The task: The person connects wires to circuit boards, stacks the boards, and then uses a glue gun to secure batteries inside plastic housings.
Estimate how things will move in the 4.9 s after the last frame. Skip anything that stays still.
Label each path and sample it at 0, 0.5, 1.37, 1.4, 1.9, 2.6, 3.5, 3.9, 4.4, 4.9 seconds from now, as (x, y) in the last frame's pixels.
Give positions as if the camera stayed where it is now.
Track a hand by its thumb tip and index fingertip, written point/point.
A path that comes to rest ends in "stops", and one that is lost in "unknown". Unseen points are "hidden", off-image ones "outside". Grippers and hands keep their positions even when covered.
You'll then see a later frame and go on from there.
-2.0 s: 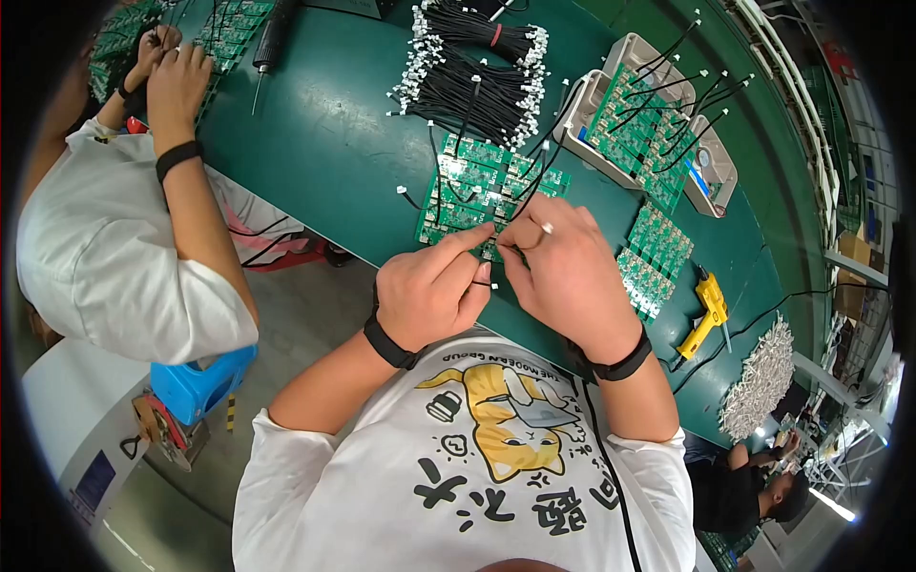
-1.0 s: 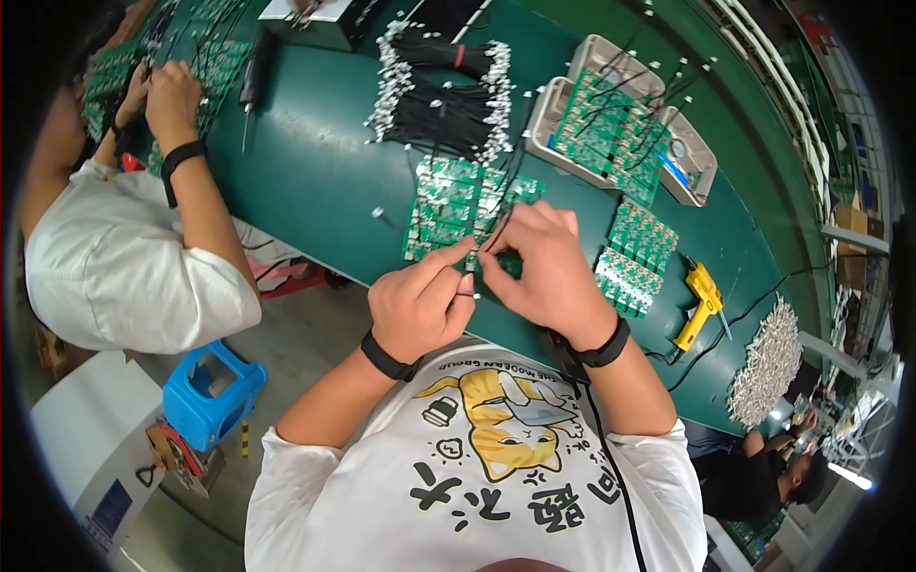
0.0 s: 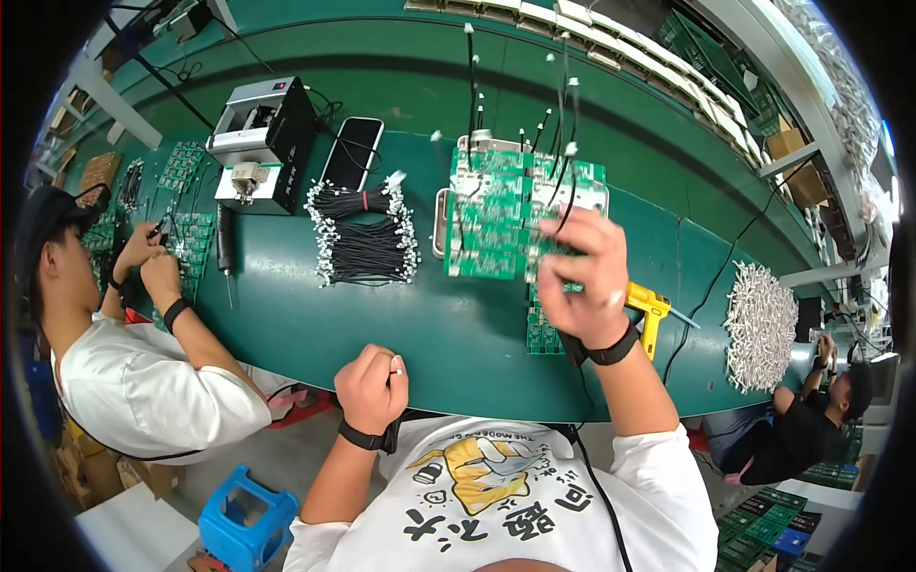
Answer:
green circuit board panel: (522, 217) (505, 201) (495, 211) stops
green circuit board panel: (544, 322) (544, 322) (547, 315) (537, 318) (480, 341) stops
black wire with white connectors: (392, 378) (390, 373) (389, 375) (389, 376) (392, 369) (466, 293) (458, 286) (475, 274) (501, 299) (476, 287)
left hand: (392, 361)/(390, 371) (392, 358)/(388, 371) (388, 357)/(387, 366) (388, 357)/(388, 366) (397, 353)/(392, 365) (460, 305)/(449, 321) (438, 305)/(432, 287) (444, 316)/(446, 299) stops
right hand: (541, 265)/(549, 264) (514, 252)/(521, 252) (525, 353)/(525, 316) (517, 364)/(514, 325) (497, 381)/(482, 328) (478, 307)/(475, 291) (466, 293)/(462, 285) (469, 301)/(470, 294) stops

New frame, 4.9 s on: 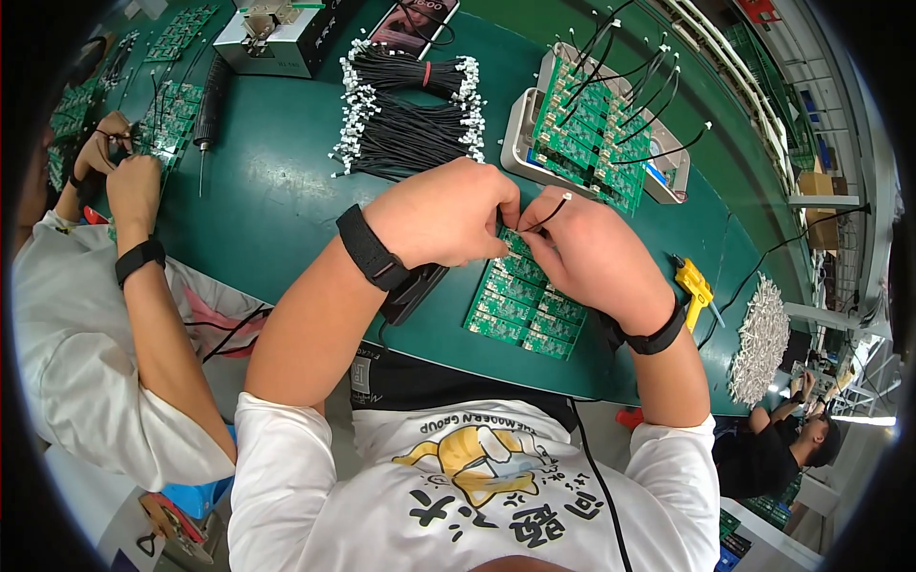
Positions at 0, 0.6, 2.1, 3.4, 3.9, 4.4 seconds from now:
black wire with white connectors: (545, 219) (554, 196) (547, 191) stops
small bunch of black wires: hidden hidden hidden hidden (392, 151) (361, 86)
left hand: (496, 250)/(499, 230) (496, 243)/(499, 225) (413, 136)/(409, 127) (396, 182)/(410, 155) (401, 172)/(404, 154) (388, 91)/(380, 88)
right hand: (534, 237)/(531, 224) (527, 236)/(531, 227) (531, 300)/(538, 246) unknown

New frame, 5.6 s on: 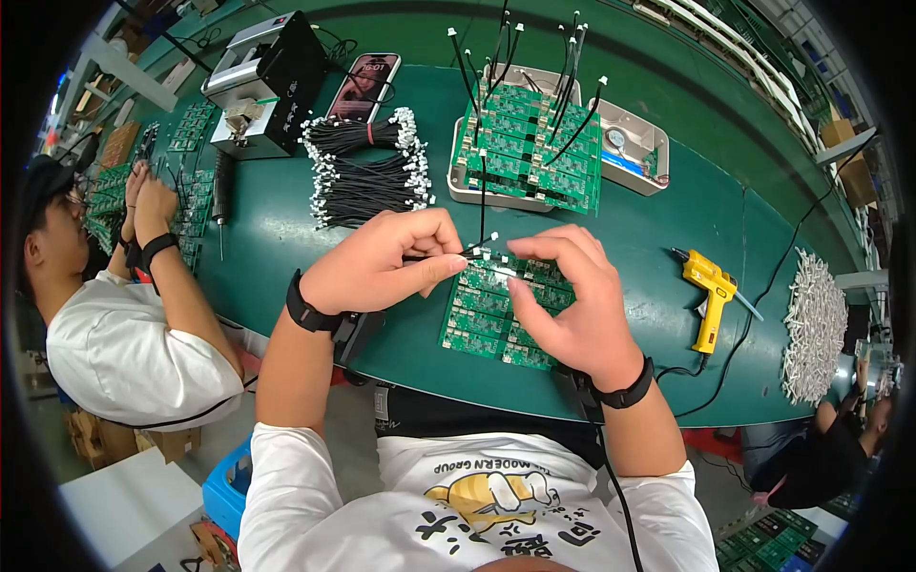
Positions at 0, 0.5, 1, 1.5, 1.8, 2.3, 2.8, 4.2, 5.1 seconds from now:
small bunch of black wires: (429, 259) (414, 233) (430, 230) (457, 240) (460, 237) (461, 238) (455, 238) (457, 230) (462, 234)
black wire with white connectors: hidden (466, 270) (530, 297) (518, 274) (528, 242) (518, 273) (510, 243) (491, 251) (491, 251)
left hand: (457, 268)/(448, 263) (452, 231)/(447, 239) (458, 221)/(435, 230) (456, 282)/(457, 251) (458, 280)/(460, 247) (457, 282)/(458, 251) (458, 278)/(453, 250) (467, 261)/(458, 239) (464, 281)/(467, 242)
right hand: (515, 283)/(511, 252) (509, 293)/(508, 286) (524, 299)/(521, 290) (494, 281)/(495, 271) (493, 278)/(492, 269) (495, 273)/(498, 269) (498, 278)/(501, 269) (504, 304)/(504, 296) (497, 298)/(493, 288)

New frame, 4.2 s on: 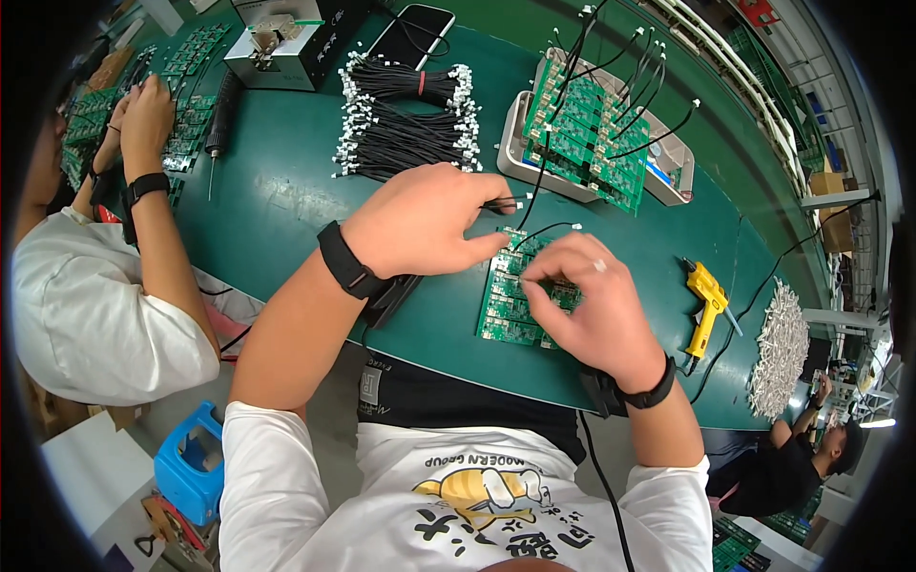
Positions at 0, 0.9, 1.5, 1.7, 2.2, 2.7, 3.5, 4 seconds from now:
green circuit board panel: (534, 290) (534, 290) (534, 290) (534, 290) (533, 289) (532, 257) stops
small bunch of black wires: (494, 204) (496, 210) (497, 215) (502, 218) (491, 204) (493, 173) (469, 244) (398, 143)
black wire with white connectors: (561, 275) (544, 263) (538, 238) (542, 260) (534, 204) stops
black wire with white connectors: hidden hidden hidden hidden hidden hidden (503, 247) (486, 236)
left hand: (502, 237)/(491, 214) (493, 258)/(499, 219) (488, 264)/(496, 223) (490, 269)/(494, 227) (494, 248)/(490, 210) (505, 183)/(495, 180) (495, 255)/(498, 251) (457, 137)/(450, 156)
right hand: (533, 286)/(536, 279) (522, 280)/(521, 269) (519, 284)/(521, 269) (521, 281)/(522, 271) (531, 319)/(531, 276) (536, 287)/(534, 247) (540, 274)/(543, 272) (524, 278)/(529, 269)

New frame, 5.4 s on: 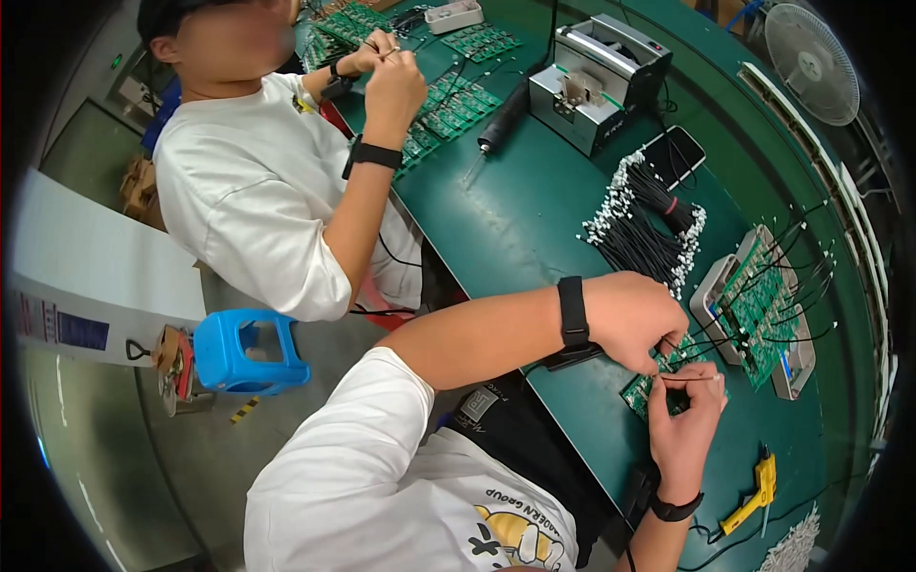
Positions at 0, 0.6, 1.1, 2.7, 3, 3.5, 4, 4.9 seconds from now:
green circuit board panel: (661, 386) (666, 386) (685, 375) (696, 375) stops
small bunch of black wires: (670, 343) (684, 327) (717, 330) (711, 381) (700, 377) (692, 374) (700, 368) (717, 373)
black wire with white connectors: (687, 379) (694, 358) hidden hidden hidden hidden hidden hidden
left hand: (649, 368)/(660, 344) (678, 349)/(670, 335) (670, 346)/(653, 340) (670, 344)/(653, 337) (635, 368)/(632, 363) (634, 370)/(636, 359) (633, 372)/(634, 364) (631, 271)/(644, 259)
right hand: (660, 384)/(669, 388) (643, 421)/(684, 374) (654, 398)/(690, 364) (655, 391)/(666, 384) (659, 385)/(667, 380) (658, 388)/(667, 382) (655, 390)/(666, 386) (642, 429)/(691, 376)

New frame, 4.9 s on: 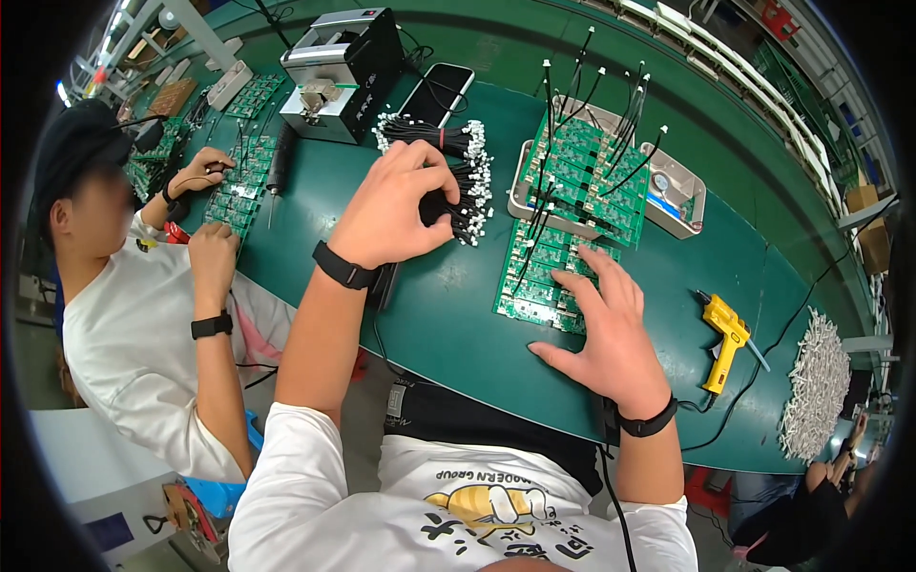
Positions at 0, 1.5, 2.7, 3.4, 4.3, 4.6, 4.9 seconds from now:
small bunch of black wires: (437, 204) (470, 152) (521, 242) (458, 144) (526, 257) stops
left hand: (443, 218)/(446, 200) (490, 154)/(485, 131) (534, 259)/(536, 244) (476, 155)/(476, 154) (521, 282)/(524, 263) stops
right hand: (546, 349)/(561, 276) (544, 338)/(554, 290) (564, 287)/(576, 279) (564, 303)/(572, 300) (564, 288)/(569, 280) stops

